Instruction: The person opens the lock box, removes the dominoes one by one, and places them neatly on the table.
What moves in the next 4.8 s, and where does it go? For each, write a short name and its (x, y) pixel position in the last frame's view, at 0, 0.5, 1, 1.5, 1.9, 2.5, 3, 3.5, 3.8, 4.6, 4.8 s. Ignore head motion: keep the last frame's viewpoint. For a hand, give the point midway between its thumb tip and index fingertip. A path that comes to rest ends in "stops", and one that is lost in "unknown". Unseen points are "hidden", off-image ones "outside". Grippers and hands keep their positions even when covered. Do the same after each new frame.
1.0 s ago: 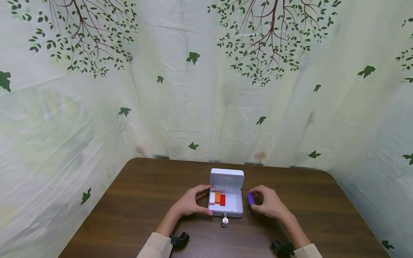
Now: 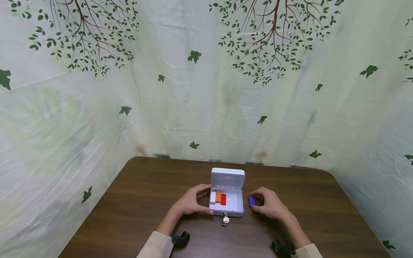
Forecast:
right hand: (245, 201) (245, 202) (245, 202) (245, 200) (246, 195) (237, 190) (228, 193) (223, 194) (221, 195) (217, 199) (216, 200)

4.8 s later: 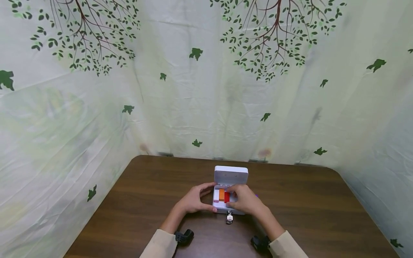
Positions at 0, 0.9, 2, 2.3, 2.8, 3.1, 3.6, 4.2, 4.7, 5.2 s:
red domino: (227, 197) (227, 198) (230, 196) (233, 196) (236, 195) (239, 195) (243, 194) (249, 194) (253, 196) (257, 197)
right hand: (219, 198) (220, 199) (223, 197) (226, 197) (229, 197) (232, 196) (236, 195) (242, 195) (246, 197) (250, 197)

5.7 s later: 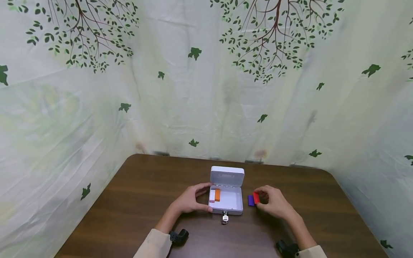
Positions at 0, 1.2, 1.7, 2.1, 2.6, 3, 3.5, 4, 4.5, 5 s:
right hand: (249, 198) (251, 201) (251, 200) (251, 196) (248, 192) (244, 192) (236, 192) (230, 191) (221, 193) (217, 195)

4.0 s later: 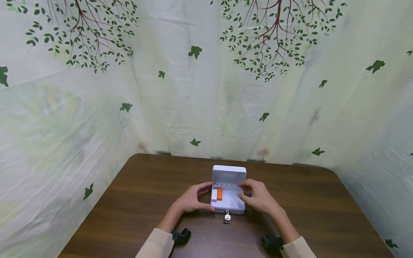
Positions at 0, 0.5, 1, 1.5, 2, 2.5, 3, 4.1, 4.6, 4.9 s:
orange domino: (219, 193) (219, 193) (219, 193) (219, 193) (220, 193) (220, 194) (221, 194) (226, 194) (230, 194) (234, 193)
right hand: (232, 191) (223, 193) (218, 195) (216, 195) (214, 195) (215, 196) (215, 197) (220, 195) (224, 195) (227, 194)

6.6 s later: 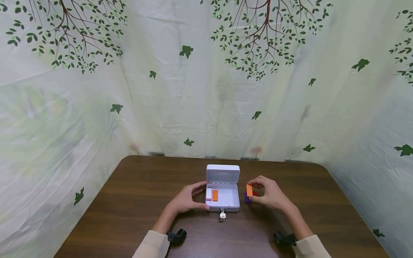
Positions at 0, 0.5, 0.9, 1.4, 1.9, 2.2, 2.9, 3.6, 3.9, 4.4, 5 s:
orange domino: (249, 190) (256, 192) (259, 194) (261, 196) stops
right hand: (242, 191) (248, 193) (251, 194) (255, 196) (255, 197) (256, 197) (255, 192) (244, 186) (239, 186) (230, 189) (221, 190)

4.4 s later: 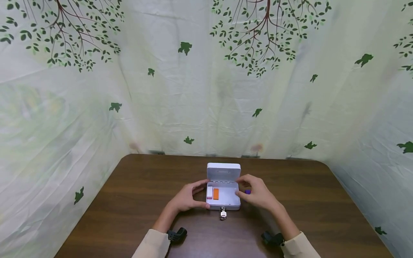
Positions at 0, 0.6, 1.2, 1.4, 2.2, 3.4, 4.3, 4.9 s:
orange domino: (216, 193) (216, 193) (216, 193) (216, 193) (216, 194) (219, 194) (219, 194) (230, 189)
right hand: (230, 187) (221, 189) (215, 190) (214, 191) (210, 196) (213, 195) (213, 194) (225, 190)

